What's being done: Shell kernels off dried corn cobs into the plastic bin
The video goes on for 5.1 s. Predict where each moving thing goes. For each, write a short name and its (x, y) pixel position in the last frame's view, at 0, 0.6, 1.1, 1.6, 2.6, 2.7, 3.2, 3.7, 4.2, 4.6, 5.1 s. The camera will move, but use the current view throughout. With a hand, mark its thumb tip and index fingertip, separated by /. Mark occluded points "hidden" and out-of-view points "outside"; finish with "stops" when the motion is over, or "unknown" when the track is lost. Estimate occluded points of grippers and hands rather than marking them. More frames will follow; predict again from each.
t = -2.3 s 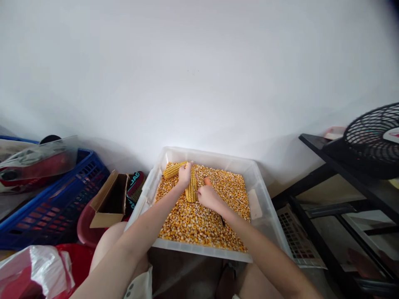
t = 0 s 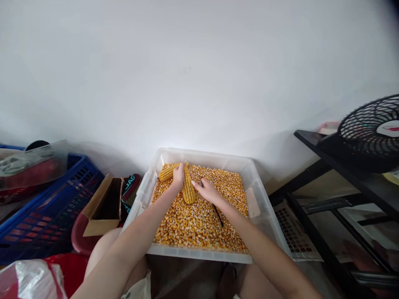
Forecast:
left hand: (186, 162)/(188, 168) (194, 161)/(193, 169) (182, 157)/(187, 163) (181, 159)/(186, 164) (187, 162)/(189, 166) (186, 162)/(189, 166) (187, 163)/(189, 167) (190, 163)/(191, 168) (192, 164)/(193, 169) (193, 165)/(194, 170) (195, 166)/(196, 172)
right hand: (194, 183)/(199, 188) (196, 187)/(197, 185) (194, 184)/(195, 182) (192, 182)/(198, 184) (198, 186)/(200, 191) (198, 186)/(200, 191) (198, 188)/(197, 190) stops

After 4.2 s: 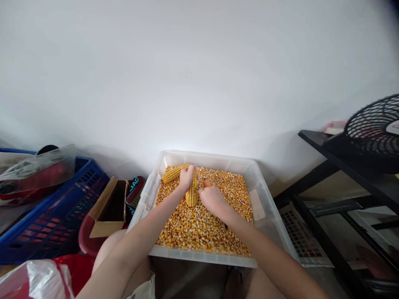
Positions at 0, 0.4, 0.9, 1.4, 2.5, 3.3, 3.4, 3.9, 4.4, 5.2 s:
left hand: (195, 166)/(195, 171) (196, 167)/(196, 171) (198, 168)/(199, 174) (198, 166)/(199, 172) (186, 163)/(192, 168) (185, 163)/(192, 168) (185, 163)/(192, 168) (185, 164)/(191, 169) (186, 164)/(191, 168) (208, 170)/(204, 178)

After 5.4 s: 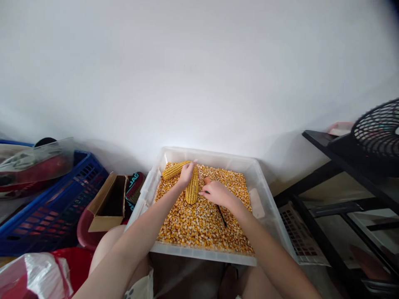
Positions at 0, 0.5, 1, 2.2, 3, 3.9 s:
left hand: (196, 161)/(198, 170) (184, 161)/(190, 165) (185, 161)/(189, 165) stops
right hand: (200, 193)/(205, 196) (200, 193)/(201, 197) (200, 194)/(202, 197) (198, 195)/(199, 200) (199, 194)/(201, 200) (199, 197)/(198, 204)

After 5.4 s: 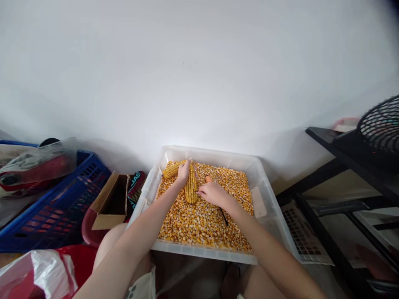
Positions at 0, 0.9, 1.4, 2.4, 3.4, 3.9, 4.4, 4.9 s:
right hand: (199, 192)/(201, 197) (200, 196)/(202, 200) (200, 195)/(201, 199) (201, 198)/(200, 202) (194, 186)/(191, 181) (195, 181)/(192, 179) (202, 172)/(197, 177) (198, 186)/(193, 182)

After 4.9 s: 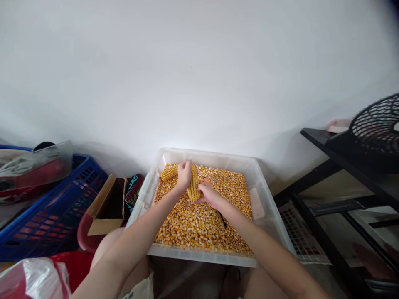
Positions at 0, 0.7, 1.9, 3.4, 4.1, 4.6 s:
left hand: (192, 158)/(195, 167) (200, 163)/(201, 172) (192, 159)/(193, 169) (185, 158)/(189, 166) (180, 160)/(185, 166) (178, 159)/(183, 165)
right hand: (196, 188)/(191, 184) (196, 188)/(191, 182) (194, 195)/(190, 184) (208, 202)/(212, 200) (209, 195)/(207, 192) (202, 198)/(205, 199)

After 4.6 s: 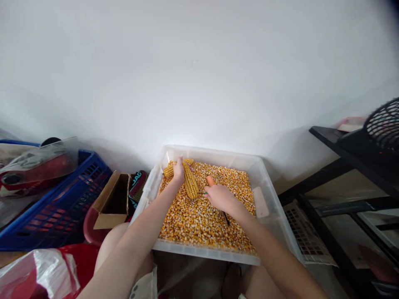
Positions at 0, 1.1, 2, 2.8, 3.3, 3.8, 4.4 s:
dried yellow corn cob: (190, 181) (190, 181) (199, 192) (190, 182) (190, 181) (189, 181) (194, 183)
left hand: (182, 157)/(187, 162) (181, 157)/(187, 163) (213, 168)/(208, 178) (182, 157)/(186, 162) (182, 157)/(187, 162) (182, 156)/(187, 163) (193, 156)/(194, 165)
right hand: (205, 195)/(208, 196) (204, 202)/(202, 205) (201, 200)/(203, 201) stops

